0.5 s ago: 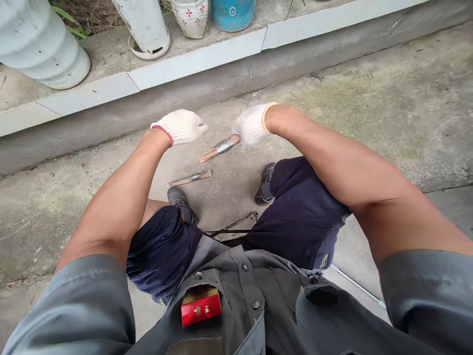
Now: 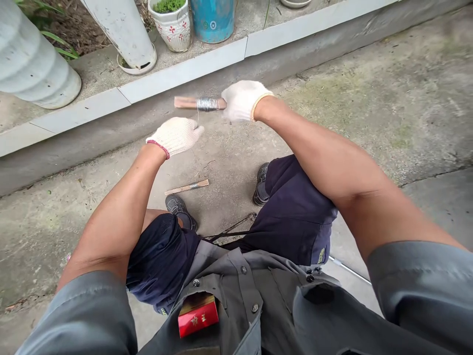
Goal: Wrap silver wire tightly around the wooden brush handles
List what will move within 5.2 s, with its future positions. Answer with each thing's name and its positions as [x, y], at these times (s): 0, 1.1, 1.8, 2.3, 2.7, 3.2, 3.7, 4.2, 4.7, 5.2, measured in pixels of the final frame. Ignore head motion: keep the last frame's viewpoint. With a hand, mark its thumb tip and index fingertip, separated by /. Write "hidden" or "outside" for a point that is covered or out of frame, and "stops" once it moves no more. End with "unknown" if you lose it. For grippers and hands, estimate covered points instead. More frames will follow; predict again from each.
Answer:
wooden handle with thick silver wire coil: [211, 104] [223, 155] [204, 89] [204, 82] [204, 76] [204, 66] [208, 89] [211, 103] [216, 163] hidden
thin silver wire: [198, 116] hidden [195, 114] [204, 149] [201, 132] [196, 105] [201, 116] [204, 124] [205, 152] [204, 127]
left hand: [203, 131]/[195, 142] [190, 123]/[184, 138] [199, 132]/[191, 147] [197, 141]/[188, 147] [208, 139]/[199, 149] [199, 137]/[195, 148] [191, 131]/[185, 145] [209, 147]/[198, 160] [203, 140]/[189, 151] [206, 139]/[198, 150]
right hand: [222, 118]/[227, 113] [234, 150]/[237, 147] [214, 110]/[224, 106] unknown

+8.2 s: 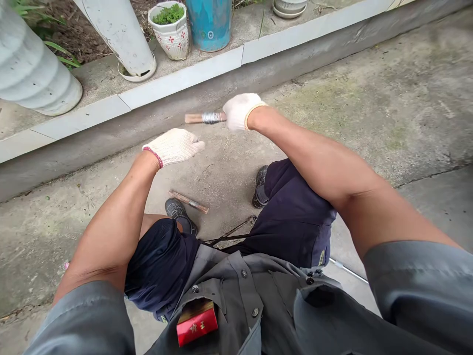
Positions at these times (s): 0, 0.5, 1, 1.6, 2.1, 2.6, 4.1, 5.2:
wooden handle with thick silver wire coil: [214, 117] [210, 161] [215, 123] [212, 160] [210, 157] [208, 155] [209, 123] [209, 128]
left hand: [203, 144]/[190, 157] [193, 150]/[185, 158] [202, 146]/[188, 156] [189, 148]/[182, 156] [205, 150]/[191, 163] [194, 149]/[183, 157] [207, 150]/[198, 162] [211, 154]/[201, 165]
right hand: [226, 130]/[230, 125] [227, 168]/[229, 164] [224, 132]/[227, 126] [228, 167]/[229, 163] unknown

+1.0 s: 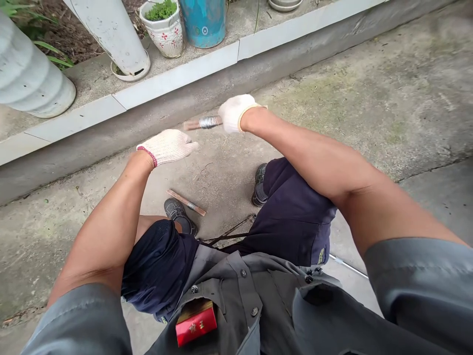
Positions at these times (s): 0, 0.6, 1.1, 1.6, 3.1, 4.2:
wooden handle with thick silver wire coil: [211, 122] [209, 160] [207, 157] [205, 155] [205, 122] [206, 127]
left hand: [199, 145]/[185, 157] [185, 148]/[179, 156] [201, 149]/[188, 163] [190, 149]/[180, 158] [203, 150]/[195, 162] [208, 154]/[198, 165]
right hand: [221, 130]/[224, 124] [226, 166]/[226, 163] unknown

